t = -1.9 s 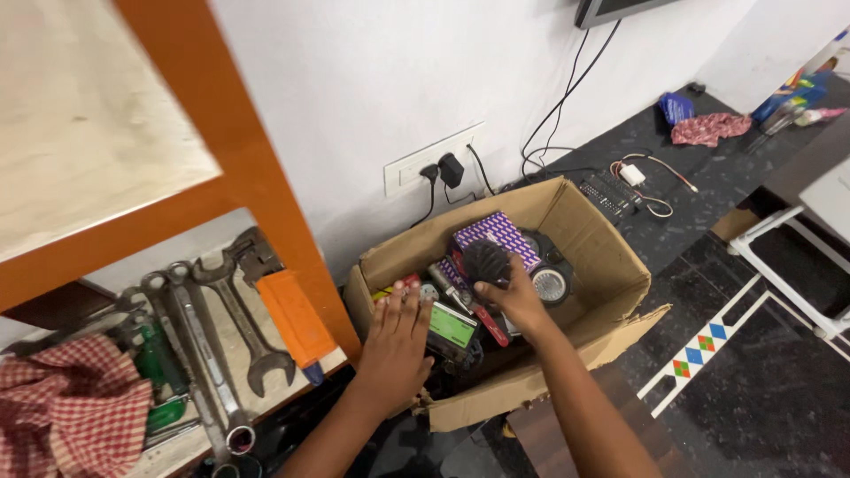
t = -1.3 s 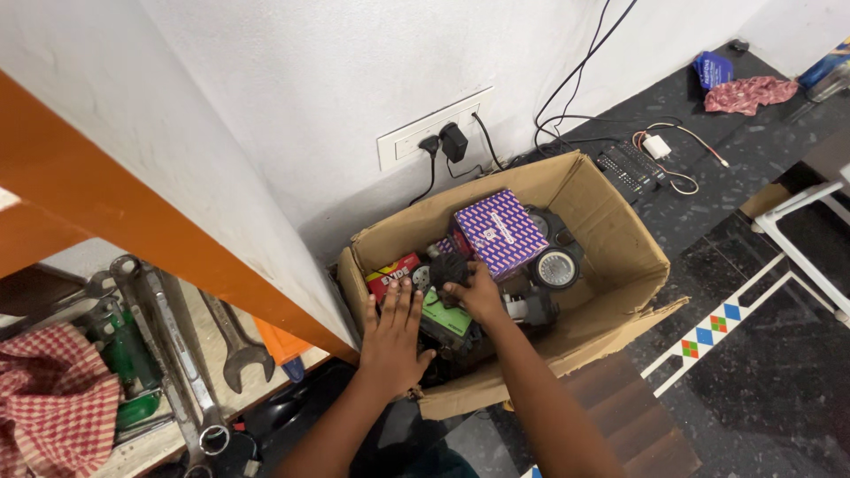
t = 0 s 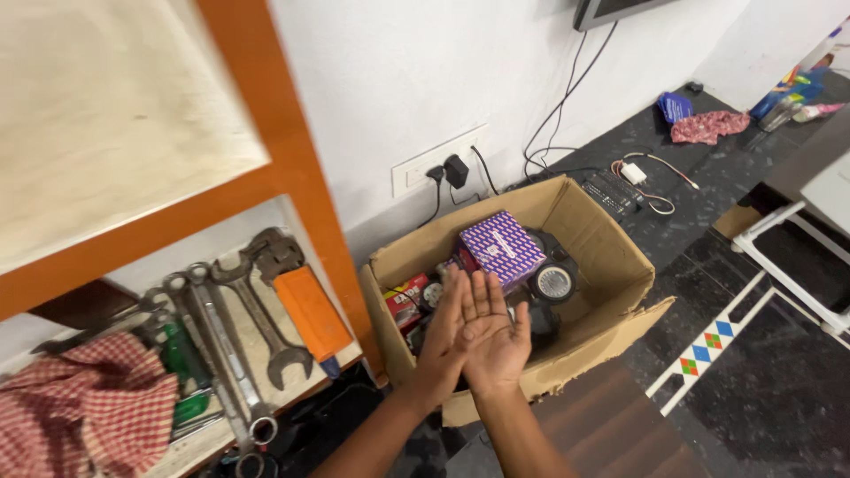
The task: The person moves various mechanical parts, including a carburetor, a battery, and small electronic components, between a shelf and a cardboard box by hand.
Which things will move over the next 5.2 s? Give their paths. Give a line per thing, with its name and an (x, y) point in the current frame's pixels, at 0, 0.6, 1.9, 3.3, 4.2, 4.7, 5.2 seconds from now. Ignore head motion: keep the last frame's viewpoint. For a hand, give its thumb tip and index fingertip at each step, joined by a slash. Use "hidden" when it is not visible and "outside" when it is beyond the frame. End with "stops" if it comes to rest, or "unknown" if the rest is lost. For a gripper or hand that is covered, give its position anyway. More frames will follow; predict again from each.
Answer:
left hand: (472, 332)/(457, 274) outside unknown
right hand: (526, 302)/(491, 274) (227, 474)/(176, 321) outside outside unknown

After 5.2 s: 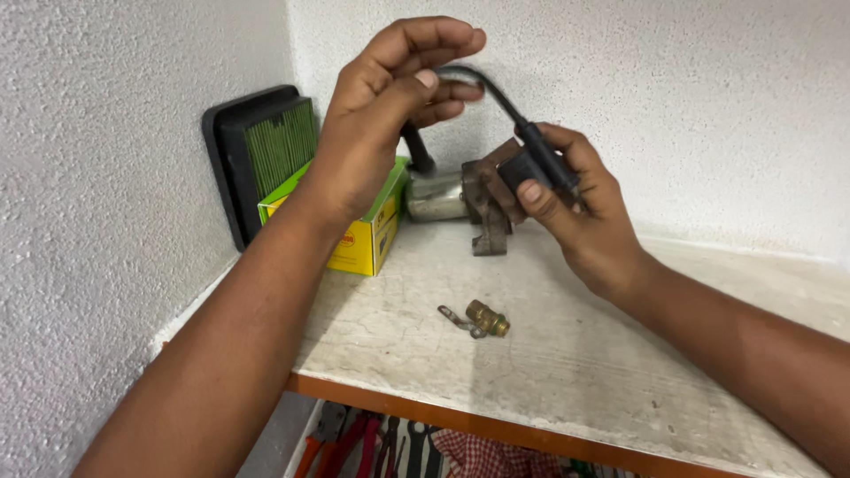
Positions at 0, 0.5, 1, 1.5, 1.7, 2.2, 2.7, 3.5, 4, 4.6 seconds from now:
black ignition coil with cable and rusty bracket: (534, 170) (534, 180) (515, 199) (523, 207) (521, 210) (527, 204) (535, 201) (530, 198) (525, 202) (523, 209)
left hand: (431, 80)/(462, 44) (443, 98)/(438, 79) (465, 135)/(462, 131) (482, 161)/(480, 138) (485, 165)/(478, 140) (489, 175)/(469, 150) (484, 198)/(470, 151) (484, 191)/(474, 131) (486, 202)/(482, 141) (493, 197)/(483, 138)
right hand: (524, 188)/(519, 140) (527, 189)/(534, 133) (501, 231)/(506, 170) (507, 238)/(512, 156) (507, 241)/(513, 158) (513, 228)/(520, 156) (526, 216)/(540, 171) (521, 221)/(532, 171) (518, 226)/(525, 171) (514, 233)/(519, 179)

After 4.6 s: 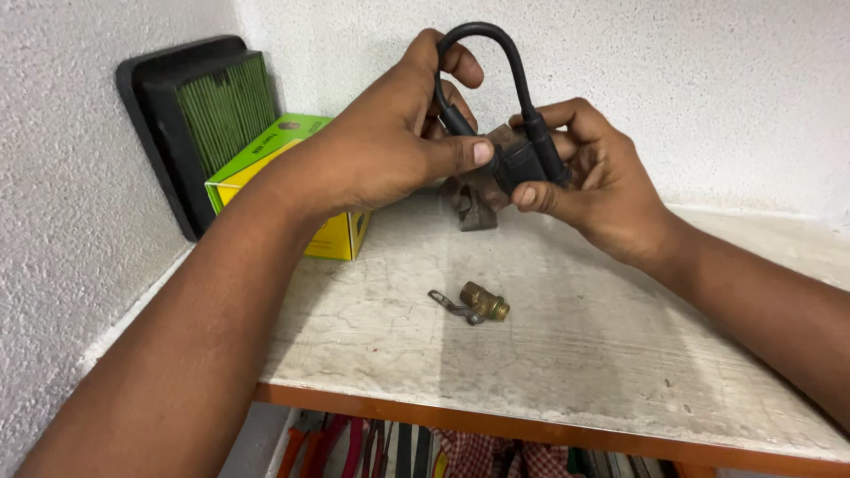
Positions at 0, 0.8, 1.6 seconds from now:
left hand: (489, 151)/(474, 80) (499, 141)/(474, 62) (511, 132)/(465, 16)
right hand: (512, 192)/(515, 129) (506, 204)/(512, 102) (526, 188)/(560, 66)

